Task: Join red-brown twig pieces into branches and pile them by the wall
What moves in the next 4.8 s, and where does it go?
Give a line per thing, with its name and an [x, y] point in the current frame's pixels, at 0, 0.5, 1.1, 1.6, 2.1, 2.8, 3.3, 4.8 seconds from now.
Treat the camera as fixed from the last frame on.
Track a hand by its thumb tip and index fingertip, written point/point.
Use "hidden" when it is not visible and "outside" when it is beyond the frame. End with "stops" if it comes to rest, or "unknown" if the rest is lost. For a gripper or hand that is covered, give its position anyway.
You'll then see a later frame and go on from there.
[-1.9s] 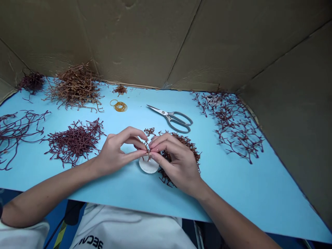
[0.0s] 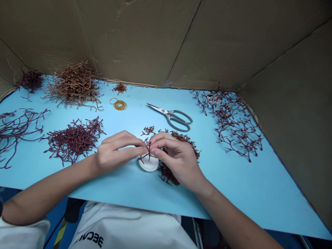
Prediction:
red-brown twig branch with short side shoots: [147, 151] [148, 145] [193, 132] [206, 115] hidden hidden hidden hidden
slender forked red-brown twig: hidden hidden [107, 158] [107, 158] [107, 158] [107, 158] [124, 157] [142, 149]
left hand: [141, 150]/[150, 154] [139, 138]/[140, 139] [191, 128]/[190, 127] [203, 112]/[207, 112] [143, 116]/[145, 117] [112, 124]/[122, 119] [120, 130]/[126, 129] [127, 137]/[129, 141]
right hand: [151, 147]/[149, 152] [152, 149]/[152, 145] [197, 138]/[196, 141] [208, 118]/[210, 114] [215, 113]/[214, 115] [119, 166]/[117, 170] [139, 167]/[137, 174] [147, 154]/[150, 157]

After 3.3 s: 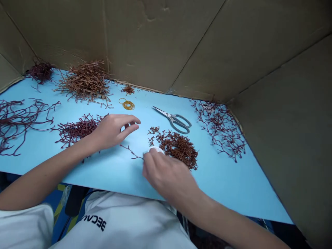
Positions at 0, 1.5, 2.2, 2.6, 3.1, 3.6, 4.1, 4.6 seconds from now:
slender forked red-brown twig: [132, 153] [148, 146] [155, 152] [153, 154] stops
left hand: [137, 125]/[140, 126] [139, 133]/[141, 137] [144, 141]/[147, 145] [144, 143]/[147, 146] [145, 142]/[148, 146] [146, 146]/[149, 149] stops
right hand: [151, 160]/[149, 166] [157, 149]/[158, 153] [167, 153]/[168, 153] [165, 155]/[166, 156] [165, 155]/[166, 157] [170, 155]/[171, 157] [168, 155]/[169, 156] [166, 154]/[167, 155]

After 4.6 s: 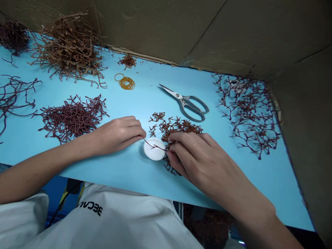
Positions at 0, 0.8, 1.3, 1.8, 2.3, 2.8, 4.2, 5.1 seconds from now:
slender forked red-brown twig: [156, 147] [156, 141] [152, 140] [149, 140] [155, 134] [162, 133] [166, 121] [188, 100]
left hand: [144, 137]/[145, 141] [142, 131]/[145, 135] [140, 126]/[144, 131] [139, 124]/[142, 128] [144, 121]/[145, 121] [147, 120]/[149, 121] [144, 112]/[146, 108] [156, 118]/[153, 120]
right hand: [168, 150]/[170, 150] [173, 146]/[175, 146] [165, 149]/[166, 147] [159, 148]/[161, 147] [168, 143]/[169, 144] [176, 142]/[174, 141] [184, 132]/[180, 133] [198, 113]/[182, 128]

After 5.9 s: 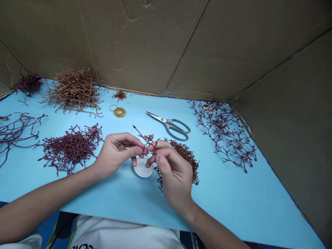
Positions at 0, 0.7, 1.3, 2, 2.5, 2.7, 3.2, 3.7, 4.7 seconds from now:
slender forked red-brown twig: [146, 141] [144, 142] [143, 142] [143, 144] [143, 145] [149, 142] [157, 132] [153, 134] [148, 139]
left hand: [146, 149]/[144, 147] [148, 151]/[144, 148] [146, 153]/[144, 149] [147, 156]/[143, 143] [146, 156]/[141, 131] [145, 155]/[140, 129] [140, 143]/[146, 143] [145, 152]/[146, 154] [132, 133]/[135, 135]
right hand: [157, 151]/[150, 165] [154, 151]/[147, 162] [153, 153]/[145, 160] [152, 154]/[144, 161] [149, 153]/[143, 162] [154, 150]/[148, 158] [164, 138]/[159, 143] [161, 140]/[158, 146] [156, 143]/[153, 145]

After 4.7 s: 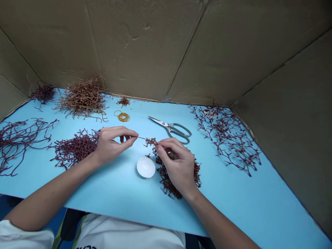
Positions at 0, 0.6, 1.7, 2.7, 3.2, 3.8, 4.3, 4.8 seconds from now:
slender forked red-brown twig: [150, 141] [152, 140] [151, 146] [150, 149] [149, 149] [150, 149] [162, 141] [161, 144]
left hand: [136, 136]/[138, 137] [142, 141]/[141, 136] [149, 151]/[147, 149] [149, 155]/[148, 152] [149, 157]/[148, 154] [151, 157]/[135, 147] [118, 138]/[120, 140] [110, 140]/[111, 142]
right hand: [158, 145]/[155, 147] [159, 143]/[158, 147] [158, 150]/[159, 153] [155, 154]/[157, 158] [155, 155]/[156, 158] [154, 152]/[154, 156] [164, 141]/[160, 143] [162, 144]/[158, 146]

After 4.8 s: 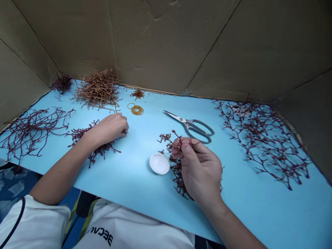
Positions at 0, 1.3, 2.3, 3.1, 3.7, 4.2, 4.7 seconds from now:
slender forked red-brown twig: [181, 141] [161, 155] [164, 157] [163, 153] [161, 155] [160, 157] [170, 145]
left hand: [123, 133]/[123, 135] [163, 154]/[162, 148] [159, 155]/[164, 158] [158, 143]/[163, 135] [162, 153]/[159, 151] [163, 156]/[162, 153] [158, 133]/[157, 139]
right hand: [182, 142]/[176, 143] [167, 155]/[169, 159] [165, 155]/[166, 158] [168, 151]/[169, 154] [164, 155]/[162, 156] [164, 153]/[165, 157] [178, 147]/[178, 149]

